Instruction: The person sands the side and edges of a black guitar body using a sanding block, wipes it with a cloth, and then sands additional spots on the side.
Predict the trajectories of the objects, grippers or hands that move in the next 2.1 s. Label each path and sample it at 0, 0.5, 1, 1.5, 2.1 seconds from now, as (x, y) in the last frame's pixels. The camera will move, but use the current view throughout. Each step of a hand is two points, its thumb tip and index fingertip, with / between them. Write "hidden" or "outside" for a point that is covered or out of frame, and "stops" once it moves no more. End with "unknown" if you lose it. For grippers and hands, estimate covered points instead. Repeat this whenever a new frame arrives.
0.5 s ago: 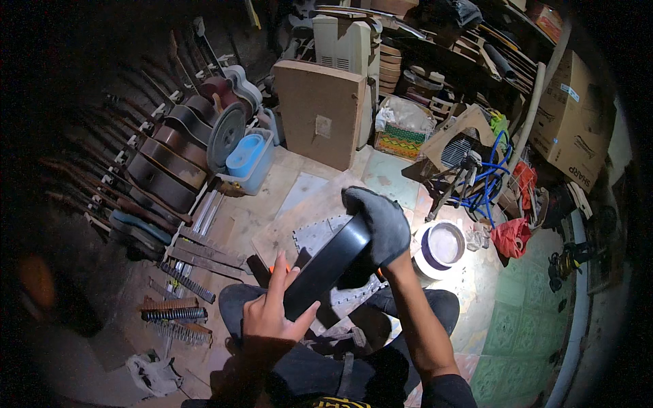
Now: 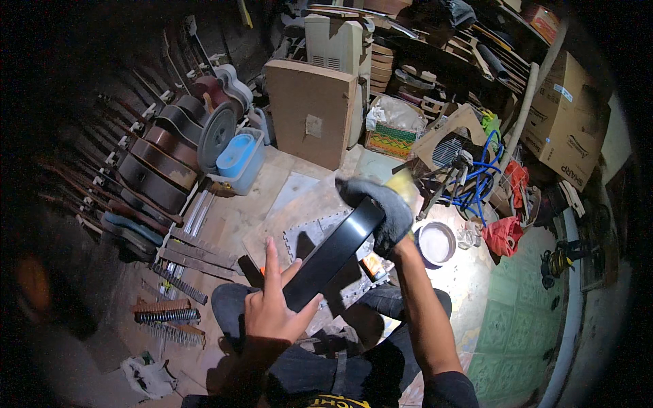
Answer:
black guitar body: (333, 255) (318, 291) (339, 261) (316, 269) (269, 266)
gray and yellow cloth: (384, 207) (366, 225) (395, 231) (370, 211) (357, 249)
left hand: (318, 301)/(264, 237) (327, 297)/(282, 228) (322, 302)/(271, 231) (309, 297)/(255, 233) (249, 308)/(201, 255)
right hand: (361, 205)/(354, 194) (337, 266)/(334, 246) (367, 219)/(360, 205) (356, 218)/(345, 198) (364, 238)/(362, 231)

